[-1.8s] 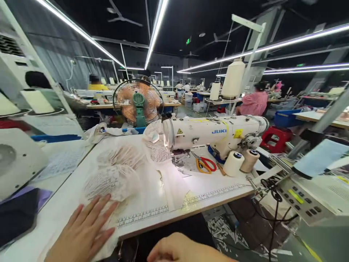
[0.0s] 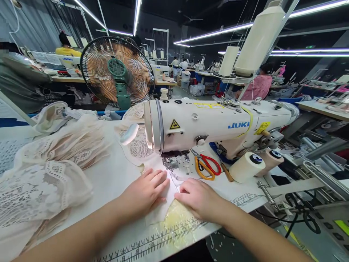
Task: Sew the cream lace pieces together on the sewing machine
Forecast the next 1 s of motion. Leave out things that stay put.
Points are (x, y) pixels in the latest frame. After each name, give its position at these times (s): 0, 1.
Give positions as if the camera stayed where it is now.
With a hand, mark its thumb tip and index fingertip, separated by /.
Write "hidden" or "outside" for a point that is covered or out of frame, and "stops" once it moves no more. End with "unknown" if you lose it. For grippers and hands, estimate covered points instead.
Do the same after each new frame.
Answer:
cream lace bra piece: (152, 164) (138, 146)
left hand: (165, 196)/(167, 185) (157, 180)/(164, 181)
right hand: (186, 200)/(181, 201) (176, 190)/(167, 175)

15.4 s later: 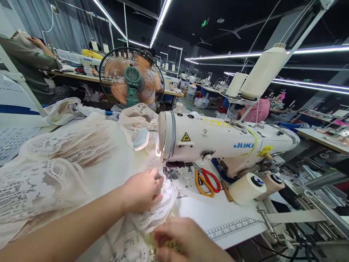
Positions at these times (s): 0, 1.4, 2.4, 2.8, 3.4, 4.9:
cream lace bra piece: (148, 217) (125, 212) (127, 201) (132, 205) (139, 211) (148, 211)
left hand: (159, 195)/(161, 181) (152, 178)/(160, 178) (151, 176)/(161, 175) unknown
right hand: (151, 259)/(146, 250) (170, 195)/(167, 198) (167, 194)/(166, 190) (171, 200)/(168, 198) (156, 221)/(155, 227) (169, 207)/(166, 201)

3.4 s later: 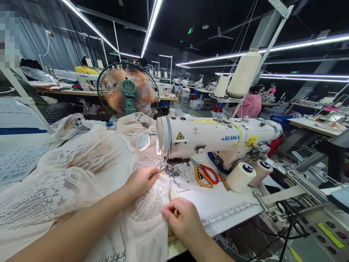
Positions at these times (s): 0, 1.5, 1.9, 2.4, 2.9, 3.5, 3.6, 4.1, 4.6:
cream lace bra piece: (148, 205) (156, 206) (156, 206) (158, 205) (162, 197) (159, 191) (158, 190) (157, 183) (164, 186)
left hand: (158, 174)/(157, 180) (163, 181)/(167, 184) (167, 188)/(168, 182) (165, 185)/(167, 180) (156, 196)/(161, 183) (151, 195)/(155, 171) (150, 193)/(155, 169) (151, 178)/(155, 164) (160, 180)/(162, 176)
right hand: (164, 211)/(163, 217) (175, 200)/(172, 197) (175, 198)/(170, 195) (175, 194)/(172, 192) (185, 204)/(176, 201) (181, 200)/(170, 185) (181, 202)/(169, 182) (184, 204)/(169, 182) (197, 219)/(189, 218)

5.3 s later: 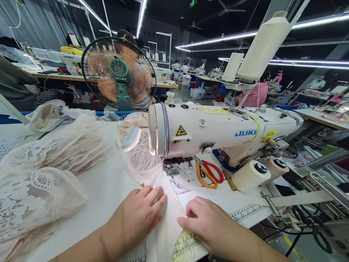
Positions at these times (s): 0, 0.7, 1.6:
cream lace bra piece: (153, 178) (150, 169) (143, 159)
left hand: (156, 213)/(162, 203) (156, 187)/(159, 183) (156, 188)/(163, 190)
right hand: (195, 229)/(188, 230) (188, 210)/(181, 206) (181, 202)/(167, 182)

